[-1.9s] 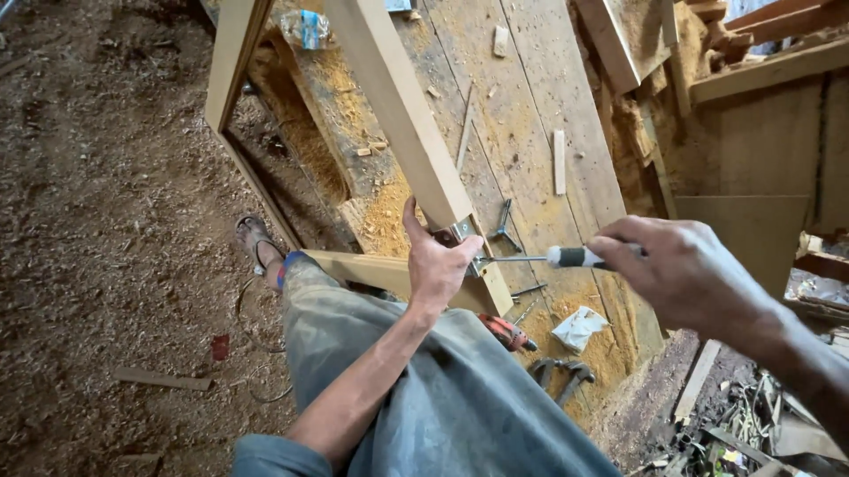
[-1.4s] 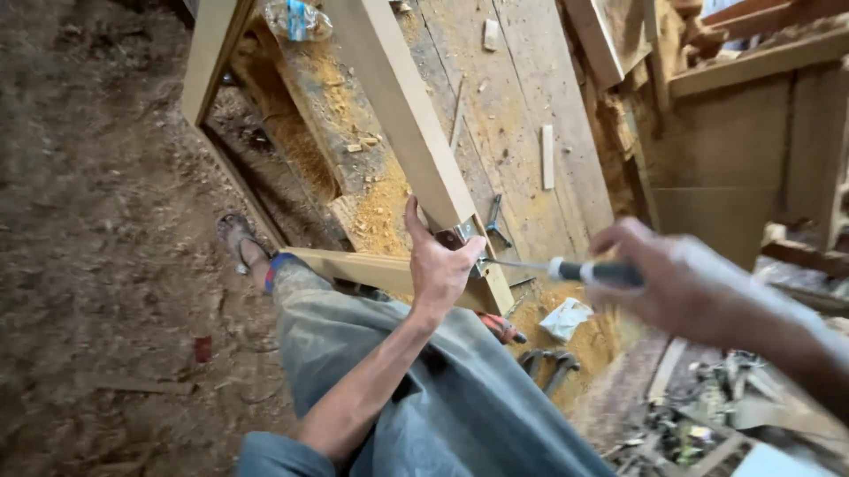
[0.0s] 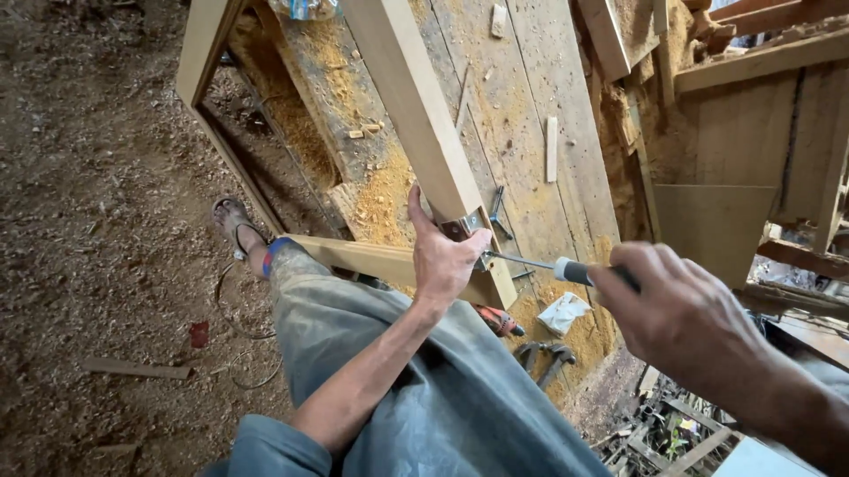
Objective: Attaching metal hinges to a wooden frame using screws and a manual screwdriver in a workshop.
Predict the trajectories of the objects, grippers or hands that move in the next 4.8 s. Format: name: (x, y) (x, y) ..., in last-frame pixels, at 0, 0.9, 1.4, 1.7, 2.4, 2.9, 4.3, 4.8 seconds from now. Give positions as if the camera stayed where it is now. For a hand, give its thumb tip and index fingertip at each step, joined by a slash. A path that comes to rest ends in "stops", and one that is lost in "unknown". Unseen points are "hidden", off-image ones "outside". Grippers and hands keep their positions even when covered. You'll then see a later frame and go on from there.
left hand: (485, 235)/(415, 185) (490, 235)/(414, 182) (482, 234)/(416, 185) (481, 237)/(412, 186) (479, 238)/(409, 184) (478, 235)/(416, 182) (588, 280)/(588, 231) (598, 276)/(582, 263)
right hand: (600, 302)/(593, 266) (594, 285)/(588, 268) (598, 289)/(575, 275) (591, 302)/(569, 274) (600, 297)/(577, 266) (594, 281)/(586, 284) (597, 306)/(592, 265) (593, 291)/(589, 279)

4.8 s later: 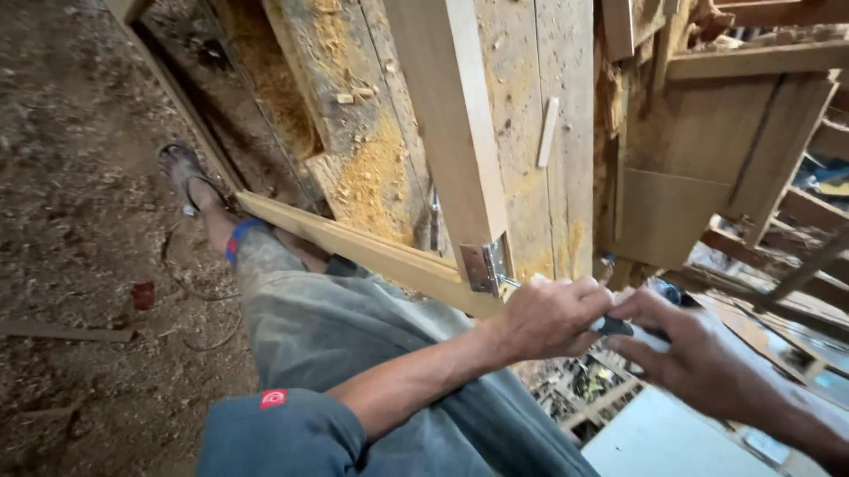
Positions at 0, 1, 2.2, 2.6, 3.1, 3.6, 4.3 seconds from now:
screwdriver with black and white handle: (604, 323) (619, 291) (605, 284) (605, 276) (607, 280) (599, 287) (596, 285)
wooden frame with hinges: (451, 113) (437, 69) (443, 103) (441, 98) (440, 99) (450, 99) (450, 99)
left hand: (616, 325)/(598, 303) (514, 254)/(542, 255) (510, 249)/(528, 257) (510, 251)/(526, 254) (513, 253)/(529, 256) (524, 305)/(535, 291) (550, 267)/(558, 259)
right hand: (609, 341)/(605, 324) (633, 322)/(623, 288) (616, 312)/(609, 288) (623, 290)/(618, 284) (634, 305)/(619, 287) (625, 315)/(608, 287) (612, 312)/(596, 280)

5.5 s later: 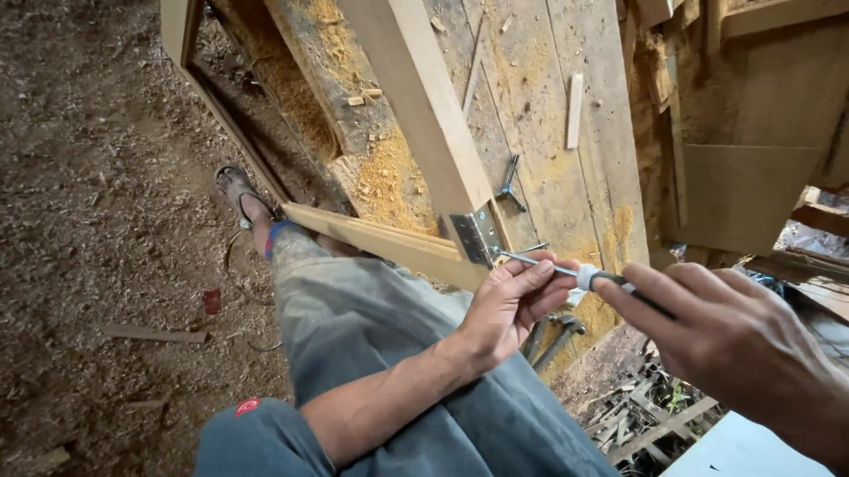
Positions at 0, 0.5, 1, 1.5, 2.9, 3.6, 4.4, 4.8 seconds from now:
screwdriver with black and white handle: (590, 278) (587, 277) (595, 267) (622, 259) (587, 284) (605, 294) (521, 260) (525, 266)
wooden frame with hinges: (414, 93) (414, 93) (414, 93) (414, 93) (414, 93) (414, 93) (416, 41) (457, 64)
left hand: (549, 267)/(555, 258) (548, 264)/(551, 259) (551, 253)/(554, 252) (543, 244)/(552, 254) (540, 266)/(552, 251) (537, 249)/(544, 251) (500, 236)/(480, 243) (537, 247)/(515, 252)
right hand: (652, 306)/(602, 278) (636, 312)/(597, 271) (603, 287)/(593, 268) (706, 281)/(682, 254) (622, 326)/(589, 276) (611, 314)/(589, 274) (462, 258)/(467, 254) (454, 258)/(460, 256)

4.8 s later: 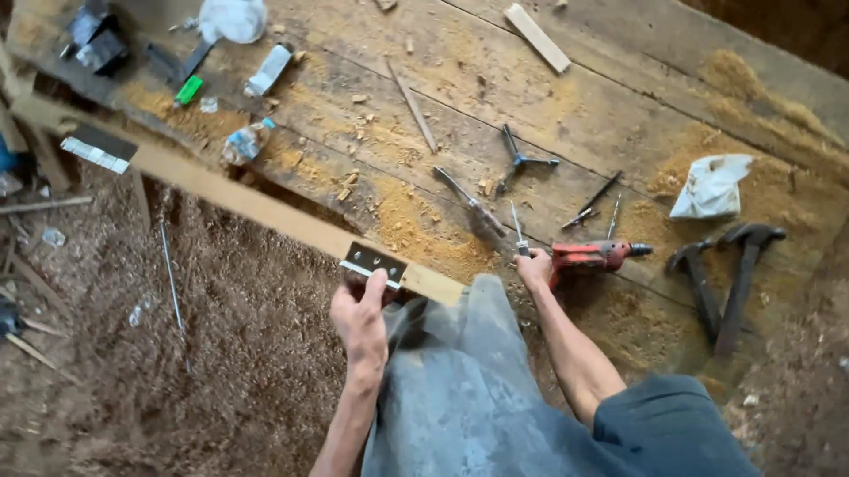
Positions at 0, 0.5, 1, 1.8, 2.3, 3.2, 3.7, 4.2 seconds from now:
screwdriver with black and white handle: (521, 244) (512, 225) (447, 228) (432, 250) (501, 234) (493, 242) stops
left hand: (386, 266)/(381, 278) (357, 297)/(369, 307) (339, 320)/(344, 318) (366, 289)/(366, 272) (352, 260)/(366, 253) (325, 275)/(319, 271) (395, 280)/(396, 269) (401, 283)/(395, 260)
right hand: (514, 255)/(522, 249) (521, 251)/(536, 247) (486, 255)/(494, 252) (434, 305)/(438, 297) (490, 269)/(488, 271) (478, 186)/(484, 185) (424, 285)/(415, 270) (399, 287)/(400, 286)

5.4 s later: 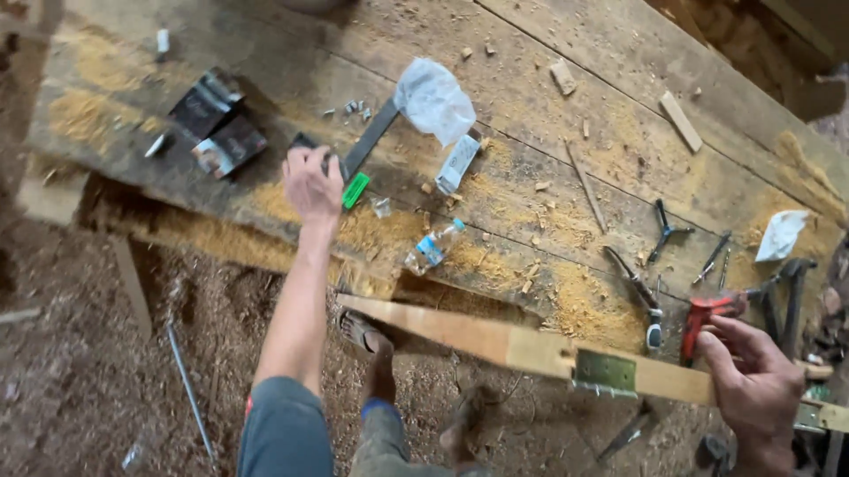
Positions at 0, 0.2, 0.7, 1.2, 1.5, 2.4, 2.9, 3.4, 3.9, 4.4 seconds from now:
small metal screw: hidden hidden hidden (546, 377) hidden hidden hidden hidden outside outside
left hand: (334, 157)/(328, 153) (348, 117)/(344, 109) (368, 127)/(360, 107) (525, 352)/(523, 388) (608, 442)/(608, 462) (354, 123)/(353, 122) (385, 122)/(382, 110) (686, 408)/(726, 416) outside outside
right hand: (706, 332)/(715, 319) (709, 335)/(722, 319) (699, 332)/(711, 318) (711, 356)/(706, 338) (711, 403)/(712, 377) (712, 339)/(712, 325) (711, 336)/(720, 320) (839, 441)/(796, 406) outside outside

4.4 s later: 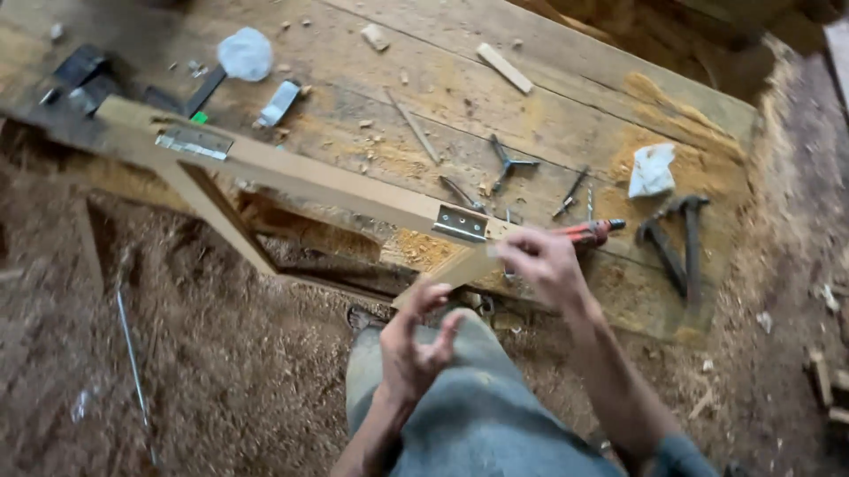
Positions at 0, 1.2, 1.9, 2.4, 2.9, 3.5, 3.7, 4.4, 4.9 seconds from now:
screwdriver with black and white handle: (508, 258) (508, 258) (508, 258) (537, 226) (543, 159) (536, 177) (533, 181) (530, 171) (520, 167)
small metal screw: (492, 248) (461, 215) hidden hidden hidden hidden hidden hidden hidden
left hand: (457, 313)/(423, 281) (414, 286)/(363, 274) (432, 307)/(385, 300) (429, 307)/(408, 297) (479, 227)/(469, 215) (470, 213)/(463, 211) stops
right hand: (492, 250)/(494, 256) (468, 217)/(470, 213) (521, 217)/(519, 217) (527, 235)/(530, 242) (569, 166)/(562, 145) (561, 193)/(547, 173) (557, 190)/(544, 171) (554, 176)/(535, 161) (548, 174)/(521, 161)

